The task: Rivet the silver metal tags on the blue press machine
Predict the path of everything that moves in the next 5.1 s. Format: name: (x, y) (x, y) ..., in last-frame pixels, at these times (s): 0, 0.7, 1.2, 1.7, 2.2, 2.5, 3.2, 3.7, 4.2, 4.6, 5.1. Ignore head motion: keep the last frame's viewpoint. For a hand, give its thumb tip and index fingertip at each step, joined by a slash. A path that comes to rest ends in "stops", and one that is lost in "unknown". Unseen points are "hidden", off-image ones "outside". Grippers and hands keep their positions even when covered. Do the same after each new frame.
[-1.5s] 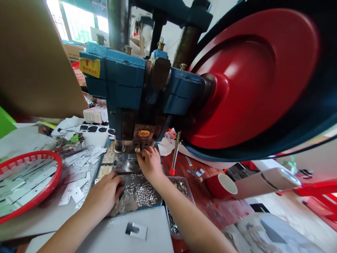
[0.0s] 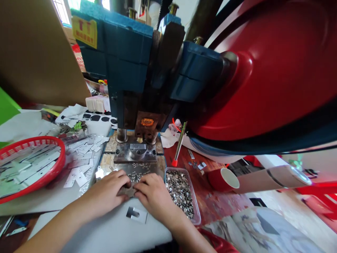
small silver metal tag: (128, 191) (129, 180) (129, 174) (135, 145) (135, 145) (135, 144) (134, 142) (130, 143) (128, 141) (128, 141) (131, 143)
left hand: (127, 193)/(128, 189) (127, 179)/(126, 186) (124, 168)/(127, 168) (133, 141)/(134, 142) (133, 143)/(134, 143) (133, 143)/(135, 142) (132, 142)/(132, 140) (128, 140)/(127, 138) (126, 139)/(126, 139) (127, 142)/(127, 138) (131, 141)/(132, 140)
right hand: (137, 191)/(135, 188) (132, 180)/(130, 183) (139, 176)/(136, 176) (148, 150)/(138, 145) (146, 151)/(137, 145) (146, 150)/(137, 144) (147, 147)/(139, 143) (139, 145)/(137, 145) (135, 156)/(131, 153) (139, 146)/(137, 146) (136, 154)/(136, 146)

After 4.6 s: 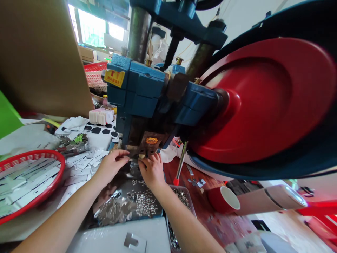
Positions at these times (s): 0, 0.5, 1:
small silver metal tag: (130, 156) (133, 158) (135, 160)
left hand: (129, 157)/(129, 153) (133, 157)/(133, 155) (136, 157)/(136, 154)
right hand: (140, 161)/(138, 161) (137, 170)/(137, 162) (147, 168)/(139, 160)

